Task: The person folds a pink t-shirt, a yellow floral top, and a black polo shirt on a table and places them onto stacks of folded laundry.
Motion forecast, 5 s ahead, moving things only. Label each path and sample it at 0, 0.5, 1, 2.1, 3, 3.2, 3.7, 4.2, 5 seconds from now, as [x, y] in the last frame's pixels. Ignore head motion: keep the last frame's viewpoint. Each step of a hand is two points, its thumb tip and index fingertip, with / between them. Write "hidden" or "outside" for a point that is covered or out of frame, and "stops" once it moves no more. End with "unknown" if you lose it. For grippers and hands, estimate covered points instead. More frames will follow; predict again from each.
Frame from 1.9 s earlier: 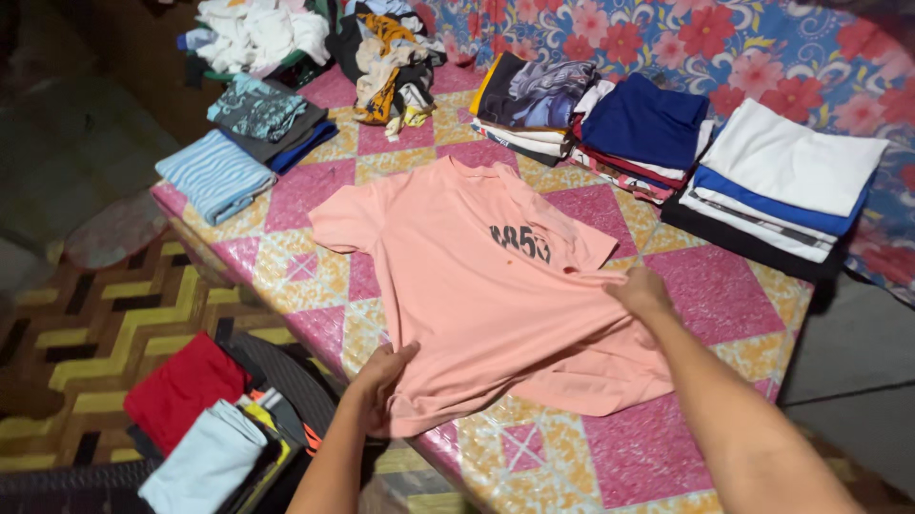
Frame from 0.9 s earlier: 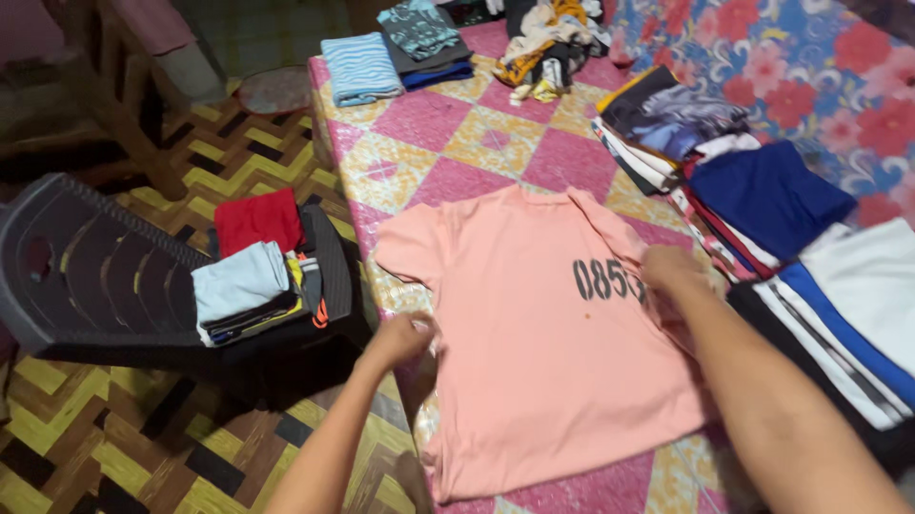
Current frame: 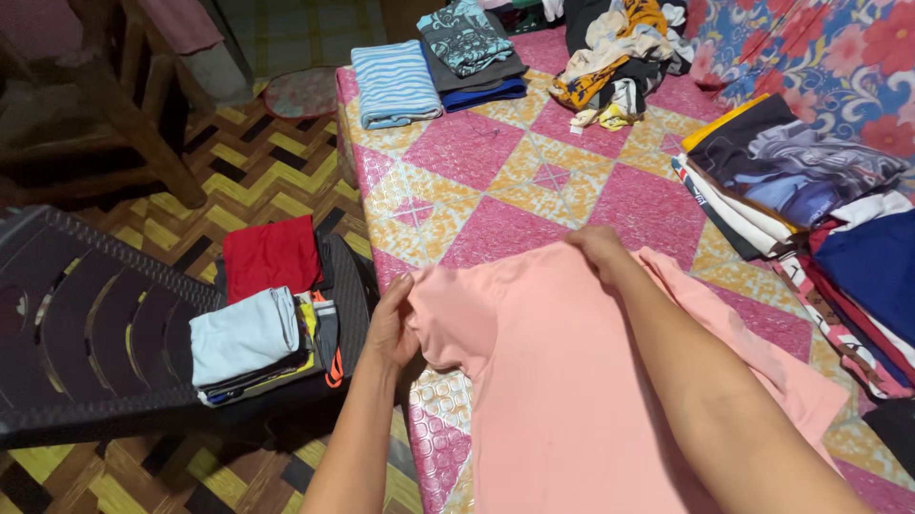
pink t-shirt: [593, 411] [595, 402] [616, 408] [625, 411] [629, 418] [613, 415] [575, 390] [565, 384] [575, 393]
left hand: [411, 281]/[418, 275] [413, 302]/[393, 282] [403, 349]/[392, 347] [404, 296]/[392, 288] [536, 369]/[523, 331] [515, 381]/[516, 335] [454, 359]/[465, 336] [512, 356]/[511, 333] outside/[693, 477]
right hand: [568, 238]/[569, 243] [581, 242]/[595, 220] [479, 320]/[485, 281] [489, 348]/[498, 311] [609, 286]/[611, 277] [546, 241]/[553, 248] [467, 235]/[467, 237] [593, 251]/[593, 239] [778, 328]/[799, 312]

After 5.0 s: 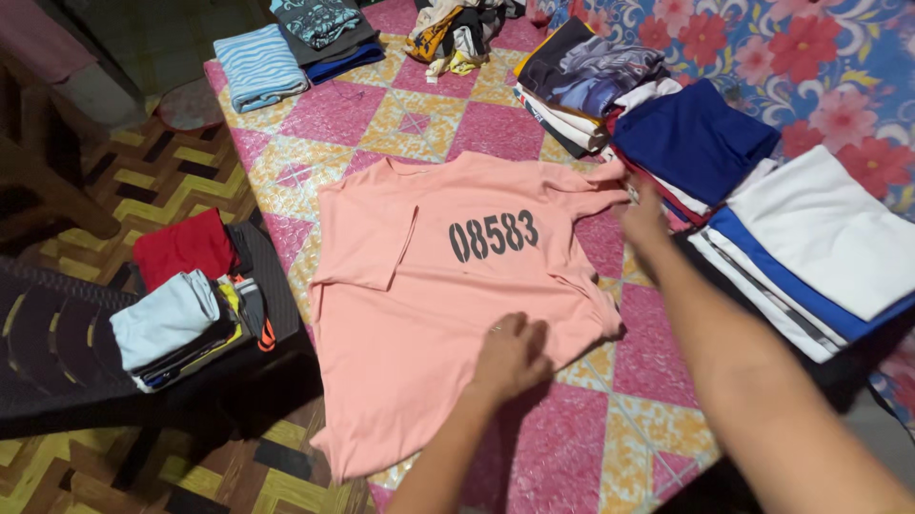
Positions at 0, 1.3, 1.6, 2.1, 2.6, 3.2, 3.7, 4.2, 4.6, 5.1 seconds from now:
pink t-shirt: [450, 293] [458, 297] [459, 311] [461, 336] [466, 313] [470, 302] [485, 286] [468, 274] [463, 273] [460, 265]
left hand: [543, 356]/[540, 326] [329, 392]/[330, 399] [346, 432]/[340, 453] [326, 491]/[321, 484] [511, 305]/[505, 278] [561, 291]/[547, 256] [644, 344]/[650, 307] [481, 146]/[464, 137] [485, 150]/[470, 168] [474, 148]/[461, 140]
right hand: [614, 204]/[627, 187] [612, 278]/[615, 288] [654, 347]/[654, 342] [651, 368]/[654, 359] [599, 227]/[598, 226] [588, 197]/[585, 190] [578, 187]/[586, 174] [573, 162]/[570, 153] [565, 174]/[570, 163] [583, 169]/[586, 159]

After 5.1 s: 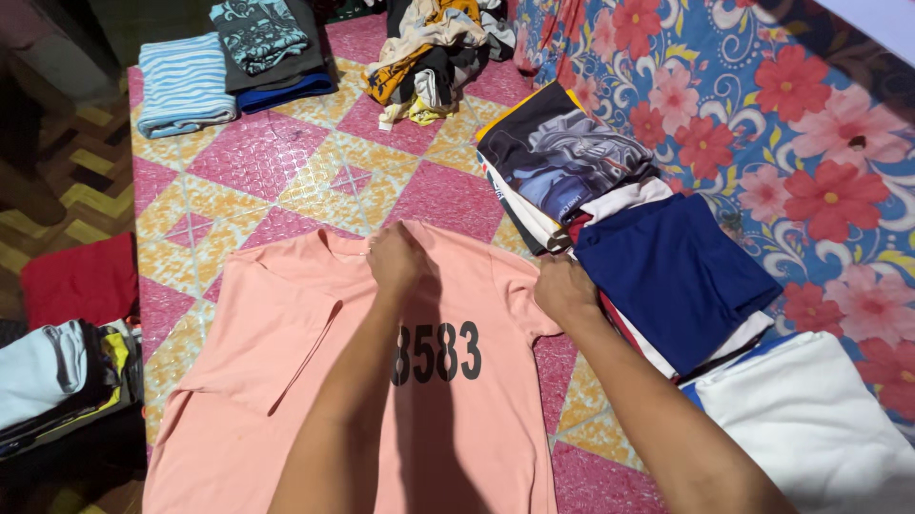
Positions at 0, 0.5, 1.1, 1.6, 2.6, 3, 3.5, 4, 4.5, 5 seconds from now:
pink t-shirt: [365, 393] [375, 406] [363, 411] [370, 420] [376, 443] [359, 450] [354, 418] [351, 400] [369, 385] [376, 371]
left hand: [414, 240]/[401, 227] [495, 297]/[490, 274] [548, 270]/[536, 237] [564, 267]/[557, 250] [394, 407]/[403, 381] [415, 383]/[408, 348] [403, 382]/[387, 342] [324, 325]/[318, 310] [296, 282]/[269, 247] [188, 231]/[190, 232]
right hand: [546, 276]/[553, 263] [546, 255]/[554, 258] [570, 267]/[569, 251] [576, 266]/[578, 261] [480, 425]/[497, 401] [438, 384]/[432, 350] [412, 317]/[421, 275] [422, 280]/[427, 242] [442, 269]/[442, 227] [421, 198]/[427, 192]

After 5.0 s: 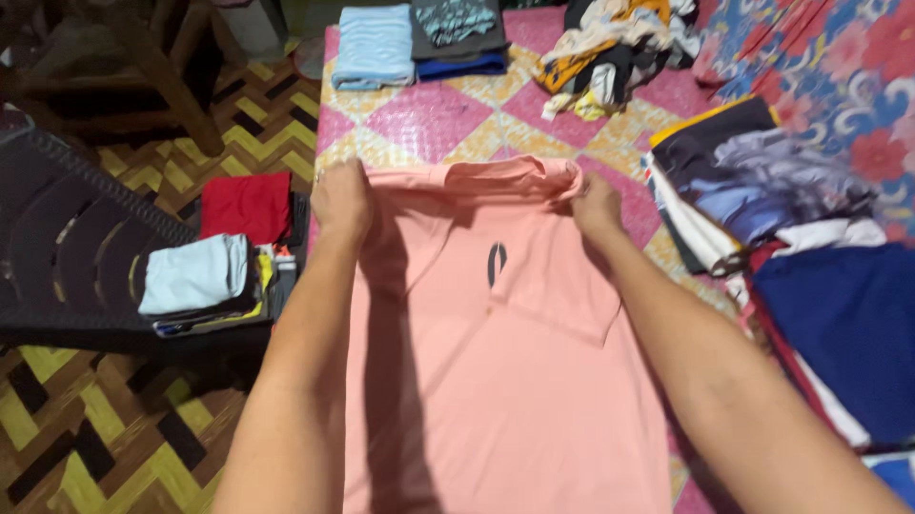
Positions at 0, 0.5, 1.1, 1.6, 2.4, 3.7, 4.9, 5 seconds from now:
pink t-shirt: [493, 350] [468, 457] [477, 459] [498, 407] [473, 372] [487, 420] [488, 394] [491, 399]
left hand: [357, 173]/[358, 173] [348, 333]/[338, 322] [341, 374]/[346, 364] [379, 284]/[368, 277] [382, 469]/[376, 439] outside [407, 364]/[397, 344] [402, 370]/[387, 347]
right hand: [573, 189]/[579, 184] [598, 346]/[600, 345] [617, 380]/[618, 365] [622, 282]/[635, 286] [629, 438]/[649, 432] outside/[711, 512] [582, 356]/[575, 338] [578, 369]/[578, 349]

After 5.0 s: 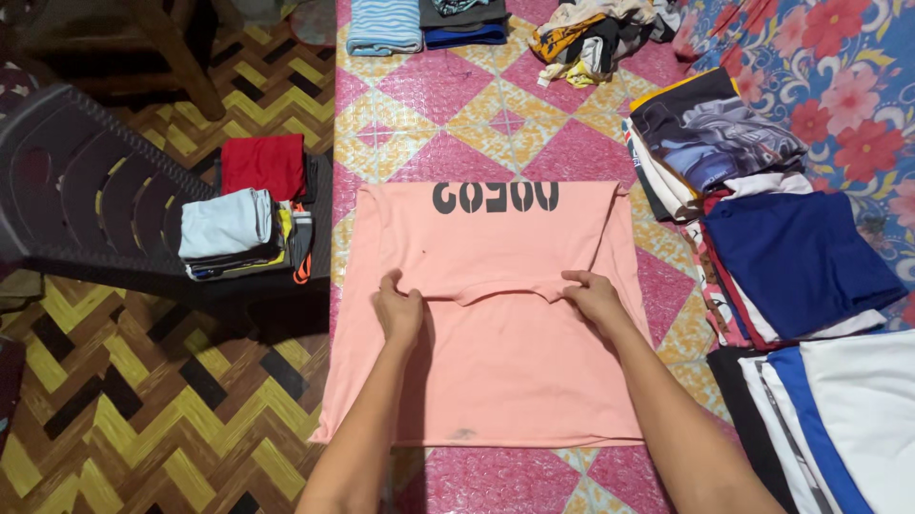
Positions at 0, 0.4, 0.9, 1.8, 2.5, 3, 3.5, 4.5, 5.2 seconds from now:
pink t-shirt: [489, 317] [486, 321] [488, 321] [486, 320] [498, 316] [488, 364] [487, 367] [489, 362] [500, 356]
left hand: [413, 291]/[399, 273] [418, 263]/[413, 247] [411, 256]/[410, 254] [343, 203]/[316, 179] [369, 209]/[373, 200] [367, 417]/[371, 401] [407, 381]/[403, 364] [383, 334]/[352, 308] [365, 366]/[365, 348]
right hand: [564, 290]/[564, 277] [535, 299]/[549, 264] [536, 301]/[551, 266] [573, 203]/[577, 189] [635, 222]/[635, 202] [633, 410]/[628, 389] [588, 373]/[585, 357] [596, 328]/[619, 300] [426, 400]/[422, 374]

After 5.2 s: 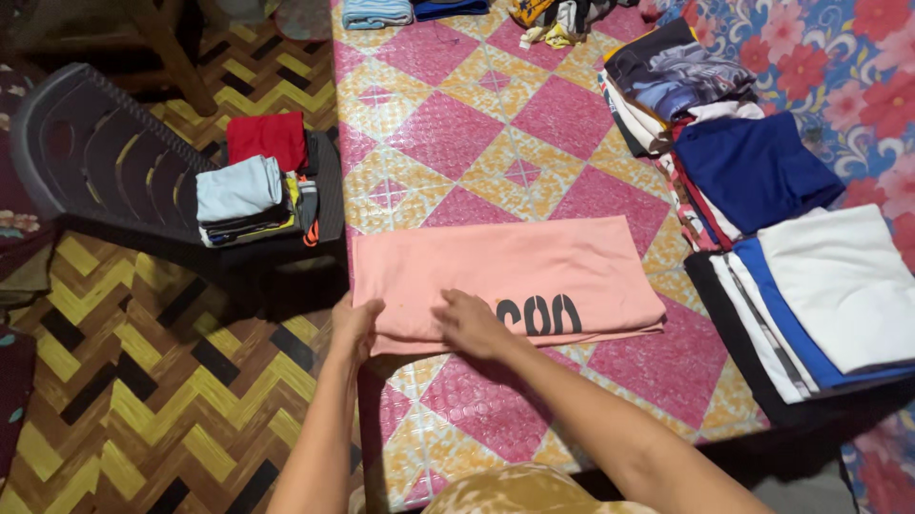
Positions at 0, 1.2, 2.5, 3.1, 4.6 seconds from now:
pink t-shirt: [503, 283] [545, 280] [593, 275] [586, 267] [591, 256]
left hand: [380, 301]/[377, 288] [493, 277]/[475, 258] [591, 244]/[564, 206] [568, 292]/[532, 260] [523, 215]/[537, 210]
right hand: [439, 326]/[433, 305] [500, 256]/[492, 258] [609, 284]/[624, 251] [618, 283]/[647, 280] [639, 266]/[626, 255]

